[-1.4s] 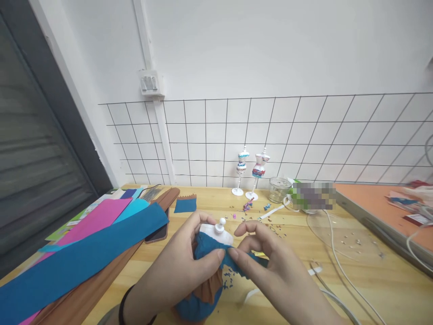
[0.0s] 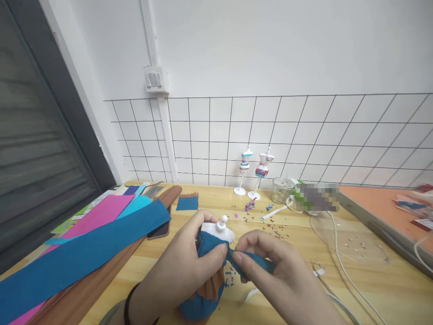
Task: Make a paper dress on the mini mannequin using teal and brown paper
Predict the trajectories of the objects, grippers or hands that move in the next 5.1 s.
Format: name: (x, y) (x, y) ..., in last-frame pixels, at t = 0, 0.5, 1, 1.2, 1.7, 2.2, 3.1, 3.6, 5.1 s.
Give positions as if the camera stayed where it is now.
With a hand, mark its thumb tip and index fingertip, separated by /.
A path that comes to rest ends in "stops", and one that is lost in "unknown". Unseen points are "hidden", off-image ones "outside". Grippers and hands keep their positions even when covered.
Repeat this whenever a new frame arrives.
mini mannequin in teal and brown paper dress: (209, 270) (204, 268) (202, 269) (202, 268) (204, 276) (204, 276) (203, 277) (203, 276) (204, 270)
teal crepe paper ruffle strip: (231, 255) (232, 251) (231, 249) (231, 249) (231, 255) (231, 254) (232, 259) (231, 261) (228, 264)
left hand: (221, 243)/(221, 228) (214, 238)/(215, 225) (216, 239)/(216, 224) (216, 239)/(216, 224) (219, 251)/(219, 234) (219, 251)/(219, 232) (221, 255)/(220, 235) (218, 253)/(219, 234) (224, 246)/(218, 231)
right hand: (235, 252)/(237, 263) (238, 245)/(236, 251) (239, 243)/(240, 245) (241, 244)/(242, 245) (234, 255)/(237, 266) (238, 257)/(249, 259) (232, 258)/(241, 269) (230, 257)/(232, 270) (229, 253)/(228, 259)

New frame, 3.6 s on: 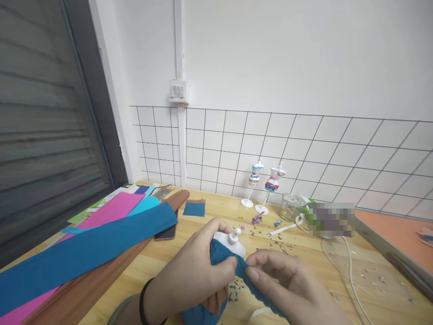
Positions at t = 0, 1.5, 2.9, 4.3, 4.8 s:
mini mannequin in teal and brown paper dress: (214, 281) (217, 275) (215, 277) (213, 280) (219, 288)
teal crepe paper ruffle strip: (243, 270) (239, 273) (235, 274) (237, 284) (248, 316)
left hand: (231, 260)/(231, 242) (237, 254)/(231, 239) (230, 262)/(229, 239) (229, 309)/(239, 226) outside/(247, 225)
right hand: (244, 266)/(244, 279) (241, 262)/(239, 268) (238, 265)/(237, 263) (240, 271)/(236, 275) (251, 304)/(248, 271)

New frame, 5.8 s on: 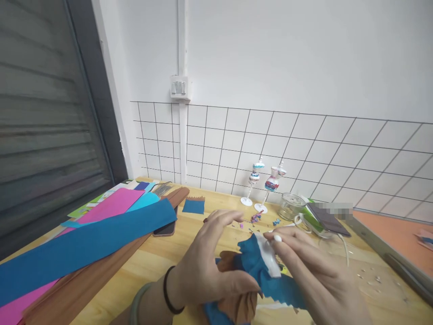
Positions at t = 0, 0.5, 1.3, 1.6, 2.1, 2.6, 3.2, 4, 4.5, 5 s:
mini mannequin in teal and brown paper dress: (240, 275) (254, 276) (252, 278) (250, 277) (238, 275) (234, 273) stops
teal crepe paper ruffle strip: (265, 279) (277, 272) (273, 277) (272, 281) (253, 274) (246, 257) (245, 250) (245, 254) stops
left hand: (259, 294)/(244, 213) (275, 311)/(268, 268) (273, 290)/(269, 259) (255, 266)/(258, 257) (236, 251)/(241, 242) (230, 243)/(235, 234) (236, 242)/(240, 231) (234, 244)/(239, 234) (234, 246)/(241, 235) (235, 247)/(242, 237)
right hand: (276, 247)/(268, 251) (280, 234)/(280, 250) (279, 237)/(274, 247) (275, 239)/(268, 246) (273, 237)/(259, 248) (250, 259)/(249, 269) (250, 249)/(247, 253) (253, 250)/(250, 256) (254, 252)/(250, 254) (253, 249)/(254, 256)

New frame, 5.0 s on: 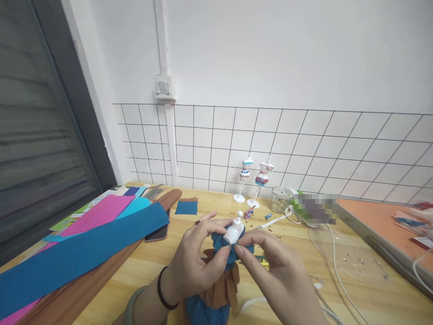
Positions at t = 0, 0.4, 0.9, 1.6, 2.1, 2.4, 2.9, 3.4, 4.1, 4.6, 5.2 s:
left hand: (222, 246)/(228, 236) (230, 251)/(228, 238) (220, 240)/(221, 235) (225, 250)/(228, 238) (222, 245)/(225, 234) (223, 246)/(226, 236) (223, 245)/(225, 234) (220, 241)/(223, 232) (220, 242)/(222, 232) (222, 245)/(225, 235) (223, 248)/(227, 236)
right hand: (239, 247)/(240, 253) (239, 245)/(241, 252) (240, 248)/(239, 245) (239, 246)/(237, 254) (240, 249)/(236, 260) (238, 247)/(234, 250) (240, 245)/(235, 245) (234, 249)/(232, 260) (237, 246)/(233, 255) (236, 247)/(236, 253) (238, 247)/(236, 252)

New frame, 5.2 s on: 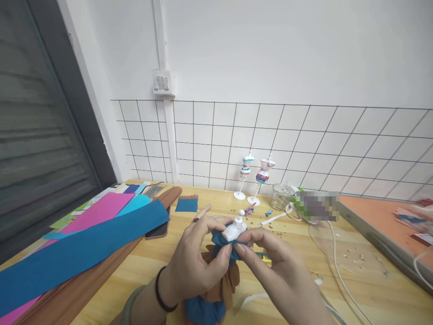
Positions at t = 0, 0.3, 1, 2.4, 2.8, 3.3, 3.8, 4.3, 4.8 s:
mini mannequin in teal and brown paper dress: (218, 273) (219, 273) (220, 272) (218, 266) (217, 267) (220, 268) (221, 270) (220, 262) (217, 261)
teal crepe paper ruffle strip: (233, 248) (234, 249) (234, 248) (230, 245) (229, 246) (232, 247) (234, 253) (230, 238) (227, 236)
left hand: (223, 245)/(227, 234) (224, 247)/(230, 234) (227, 245)/(226, 235) (220, 237)/(219, 229) (219, 238)/(220, 230) (222, 240)/(224, 231) (224, 246)/(228, 236) (219, 234)/(219, 227) (218, 232)/(217, 227)
right hand: (239, 245)/(237, 250) (238, 244)/(240, 251) (237, 240)/(243, 242) (236, 239)/(231, 250) (234, 243)/(231, 260) (236, 238)/(234, 257) (235, 239)/(252, 257) (245, 227)/(250, 253) (227, 238)/(231, 255)

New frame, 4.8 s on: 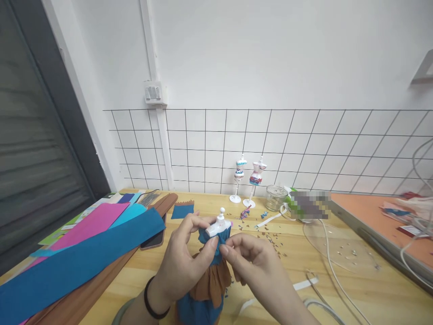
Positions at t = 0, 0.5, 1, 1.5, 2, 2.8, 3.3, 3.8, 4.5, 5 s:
mini mannequin in teal and brown paper dress: (210, 267) (210, 270) (208, 267) (212, 271) (224, 275) (232, 295) (212, 274) (214, 270) stops
teal crepe paper ruffle strip: (220, 241) (220, 243) (217, 236) (220, 246) (232, 248) (241, 271) (211, 248) (212, 240) stops
left hand: (211, 237)/(210, 232) (212, 238)/(208, 234) (211, 238)/(208, 227) (211, 237)/(214, 235) (229, 257)/(239, 236) (231, 247)/(234, 240) (210, 224)/(211, 223) (208, 215)/(212, 225) (207, 215)/(210, 227) (207, 218)/(212, 219)
right hand: (219, 243)/(224, 260) (216, 245)/(220, 262) (217, 251)/(223, 271) (230, 237)/(231, 219) (245, 227)/(236, 220) (243, 237)/(229, 240) (240, 243)/(232, 221) (234, 251)/(231, 264) (235, 259)/(225, 271) (240, 261)/(231, 275)

